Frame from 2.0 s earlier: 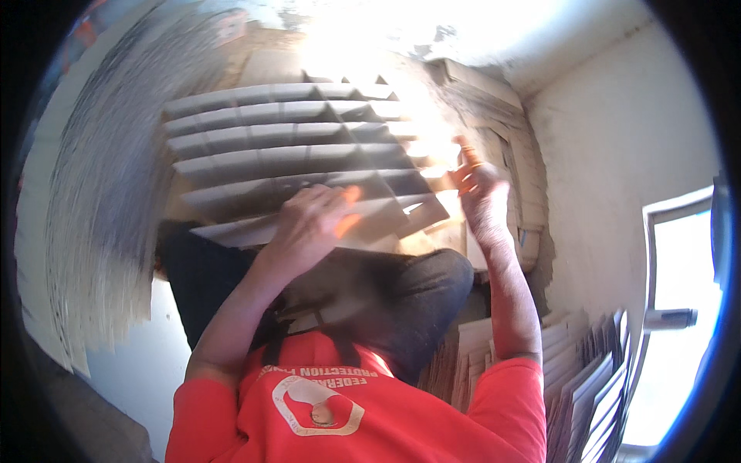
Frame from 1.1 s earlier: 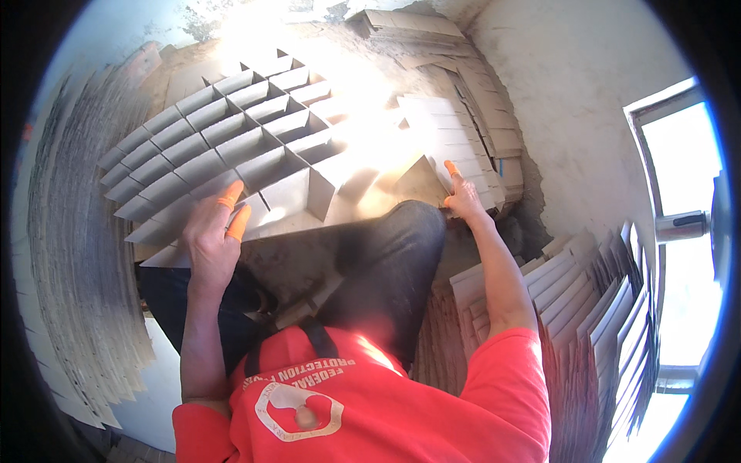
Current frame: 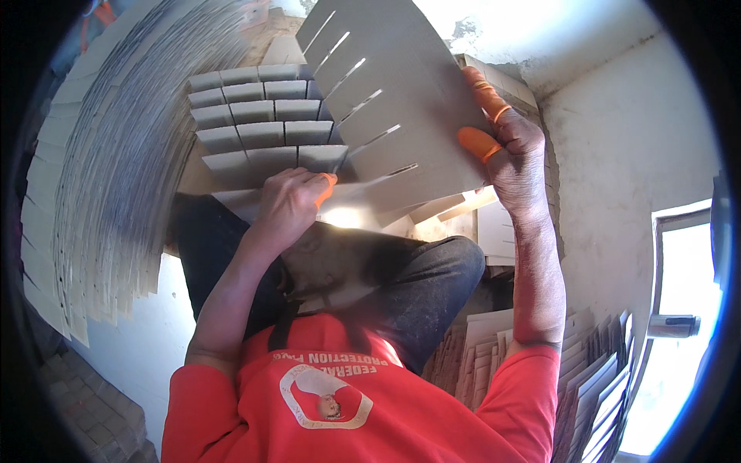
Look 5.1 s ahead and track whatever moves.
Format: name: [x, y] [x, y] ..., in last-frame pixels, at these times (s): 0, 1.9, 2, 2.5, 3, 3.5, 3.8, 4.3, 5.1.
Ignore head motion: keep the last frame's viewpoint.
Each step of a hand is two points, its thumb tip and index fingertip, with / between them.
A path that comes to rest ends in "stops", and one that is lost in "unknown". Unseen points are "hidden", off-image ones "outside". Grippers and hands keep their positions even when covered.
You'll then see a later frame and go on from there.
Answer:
cardboard divider grid: [295, 133] [341, 131] [349, 136] [375, 143] [374, 148] [360, 143] [298, 139] [285, 135] [333, 130]
short slotted cardboard sheet: [399, 104] [336, 143] [336, 143] [336, 143] [336, 143] hidden hidden hidden hidden
short slotted cardboard sheet: [498, 231] [498, 231] [498, 231] [503, 204] [529, 188] [560, 156] [397, 103] [337, 104] [292, 115]
left hand: [322, 190]/[330, 182] [331, 184]/[335, 172] [329, 184]/[333, 171] [319, 175]/[325, 159] [327, 176]/[329, 162] [271, 184]/[269, 154] [288, 185]/[287, 168] [295, 183]/[292, 176] [294, 179]/[300, 174]
right hand: [465, 135]/[466, 78] [465, 174]/[472, 148] [493, 171]/[504, 155] [470, 245]/[486, 217] [523, 228]/[536, 210] [577, 166]/[600, 136] [469, 134]/[492, 62] [400, 126]/[395, 56] [340, 188]/[318, 133]

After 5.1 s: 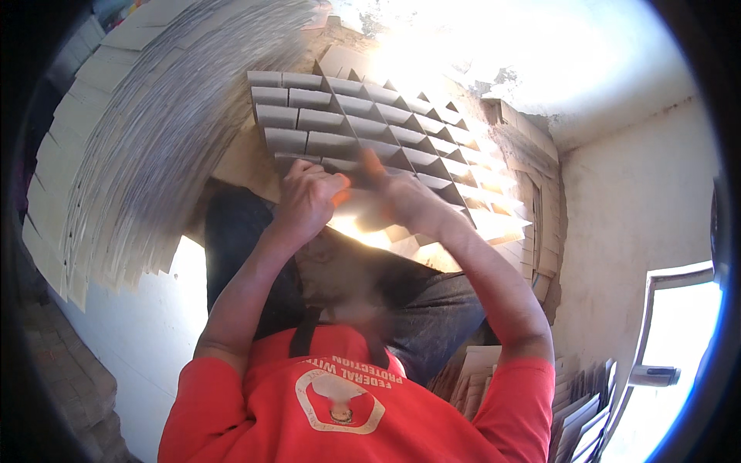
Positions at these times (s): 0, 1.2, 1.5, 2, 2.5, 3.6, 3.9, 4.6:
cardboard divider grid: [382, 150] [403, 164] [402, 165] [401, 168] [326, 124] [297, 143] [293, 139] [286, 138]
short slotted cardboard sheet: [347, 127] [352, 153] [352, 153] [352, 153] hidden hidden hidden hidden
short slotted cardboard sheet: hidden [503, 246] [495, 253] [543, 251] [456, 155] [378, 118] [374, 115] [361, 115]
left hand: [337, 190]/[344, 186] [323, 189]/[328, 172] [323, 185]/[325, 169] [322, 182]/[326, 165] [360, 164]/[374, 150] [316, 192]/[316, 180] [318, 192]/[317, 180] [318, 189]/[321, 176]
right hand: [378, 207]/[367, 151] [460, 263]/[490, 248] [440, 285]/[469, 256] [571, 252]/[550, 269] [531, 217]/[559, 182] [443, 146]/[457, 85] [431, 139]/[442, 83] [411, 148]/[423, 94]

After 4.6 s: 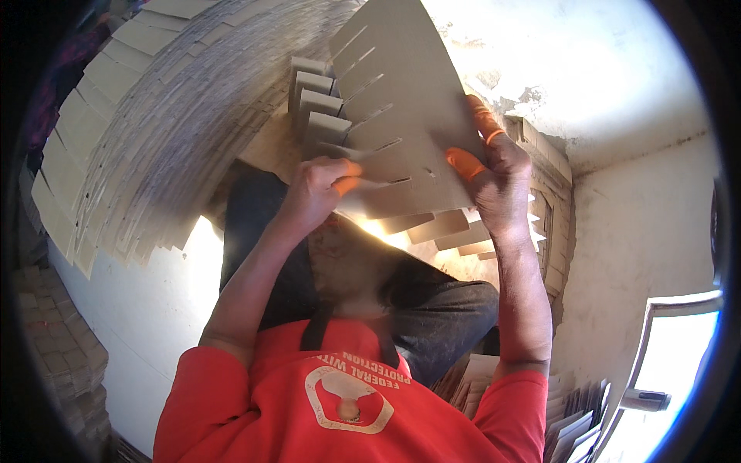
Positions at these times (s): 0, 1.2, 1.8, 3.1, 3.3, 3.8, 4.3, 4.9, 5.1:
cardboard divider grid: [330, 127] [330, 152] [392, 151] [381, 203] [369, 195] [386, 193] [383, 187] outside outside
short slotted cardboard sheet: [405, 116] [394, 134] [353, 120] hidden hidden hidden hidden hidden hidden
left hand: [352, 181]/[358, 169] [308, 122]/[306, 112] [309, 126]/[307, 121] [375, 165]/[389, 138] [374, 171]/[383, 145] [386, 181]/[398, 152] [401, 176]/[409, 155] [475, 15]/[460, 10] outside
right hand: [451, 152]/[467, 104] [460, 178]/[475, 121] [410, 180]/[399, 126] [400, 195]/[413, 162] [405, 201]/[403, 166] [431, 200]/[432, 160] [440, 203]/[453, 186] [588, 122]/[624, 86] [552, 147]/[572, 112]

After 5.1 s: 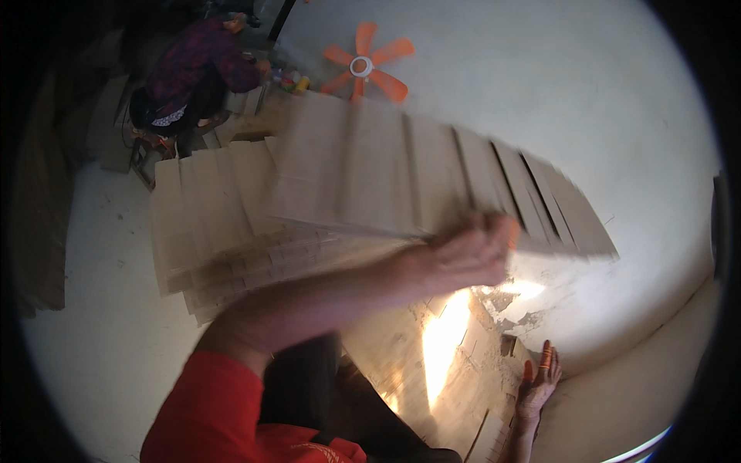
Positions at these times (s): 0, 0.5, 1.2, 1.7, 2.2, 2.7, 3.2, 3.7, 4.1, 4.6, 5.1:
cardboard divider grid: [434, 185] [297, 205] [311, 190] [409, 207] [409, 207] [409, 207] [409, 207] hidden hidden hidden hidden
short slotted cardboard sheet: hidden hidden hidden [489, 443] [483, 444] [517, 427] [467, 356] [511, 385] [505, 393] [504, 388] [513, 387]
long slotted cardboard strip: hidden hidden hidden [450, 314] [450, 314] [450, 314] [450, 314] [450, 314] [450, 315] [447, 326] [449, 331]
left hand: [474, 232]/[471, 239] [305, 248]/[318, 222] [309, 233]/[325, 211] [370, 341]/[380, 332] [373, 360]/[381, 356] [388, 379]/[394, 372] [439, 330]/[440, 334] [455, 343]/[455, 339] [455, 343]/[457, 338] [459, 350]/[467, 348] [455, 364]/[467, 360]
right hand: [530, 364]/[549, 343] [472, 382]/[473, 377] [485, 429]/[488, 423] [462, 461]/[470, 455] [455, 454]/[468, 447] [510, 449]/[526, 436] [480, 388]/[487, 375] [507, 405]/[506, 403] [497, 413]/[497, 404] [495, 408]/[496, 404] [499, 400]/[496, 404]

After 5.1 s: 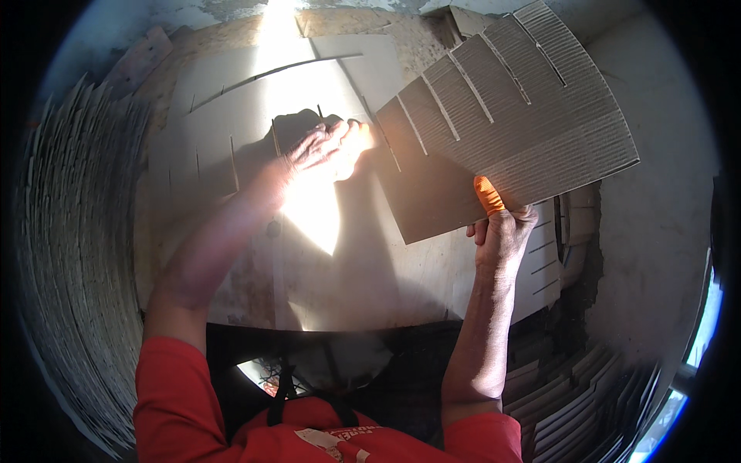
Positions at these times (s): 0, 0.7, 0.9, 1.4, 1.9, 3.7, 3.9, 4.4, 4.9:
short slotted cardboard sheet: [498, 133] [494, 141] [508, 136] [504, 131] [508, 131] [508, 128] [508, 128] [511, 123] [515, 125]
long slotted cardboard strip: [272, 127] [283, 217] [311, 213] [311, 213] [311, 213] hidden hidden hidden hidden
long slotted cardboard strip: hidden [300, 79] [300, 79] [295, 81] [297, 80] [336, 212] stops
long slotted cardboard strip: hidden hidden hidden hidden hidden [297, 78] [291, 79] [307, 70] [315, 115]
left hand: [349, 152]/[362, 128] [363, 231]/[365, 232] [407, 198]/[394, 157] [350, 94]/[348, 87] [357, 86]/[366, 74] [345, 93]/[343, 89] [355, 78]/[346, 77] [376, 84]/[389, 70] [408, 155]/[422, 132]
right hand: [481, 185]/[482, 199] [478, 185]/[476, 196] [484, 186]/[479, 193] [492, 210]/[478, 203] [490, 204]/[479, 201] [484, 214]/[471, 195] [481, 205]/[472, 193] [478, 187]/[473, 195] [474, 185]/[471, 198]

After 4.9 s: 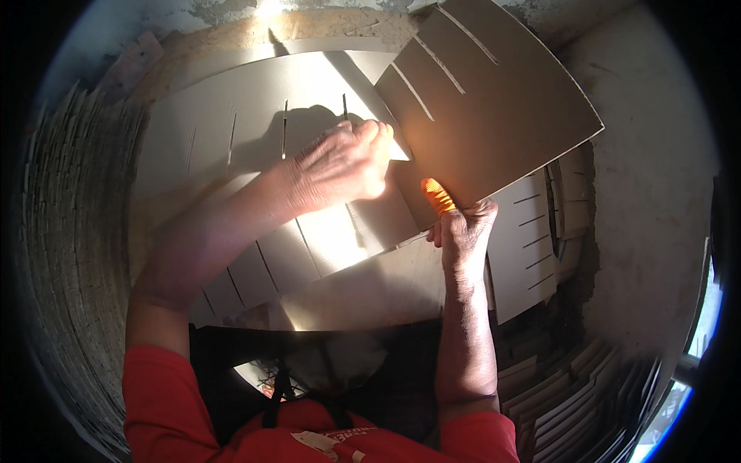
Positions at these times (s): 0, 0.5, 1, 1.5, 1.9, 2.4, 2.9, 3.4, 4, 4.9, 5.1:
short slotted cardboard sheet: [475, 116] [486, 133] [481, 127] [485, 123] [484, 122] [494, 137] [491, 130] stops
long slotted cardboard strip: [272, 122] [309, 194] [309, 194] [309, 194] [309, 194] hidden hidden hidden hidden hidden hidden
long slotted cardboard strip: hidden [272, 84] [274, 85] [288, 47] [280, 80] [295, 186] [312, 195] stops
long slotted cardboard strip: hidden hidden hidden hidden hidden [272, 78] [270, 79] [258, 83] [284, 29] [279, 74] [278, 68]
left hand: [368, 153]/[380, 130] [385, 161]/[365, 138] [319, 89]/[319, 84] [352, 68]/[366, 49] [368, 141]/[390, 117] [412, 249]/[418, 207] [329, 104]/[321, 89] [311, 71]/[313, 70] [356, 41]/[360, 36] [372, 101]/[386, 89] [380, 120]/[402, 100]
right hand: [433, 180]/[432, 194] [462, 186]/[463, 200] [458, 192]/[458, 204] [453, 190]/[450, 201] [446, 184]/[443, 197] [493, 210]/[492, 199] [497, 212]/[491, 201] [478, 202]/[488, 203] [464, 203]/[475, 199] [461, 197]/[469, 195] [475, 198]/[487, 197]

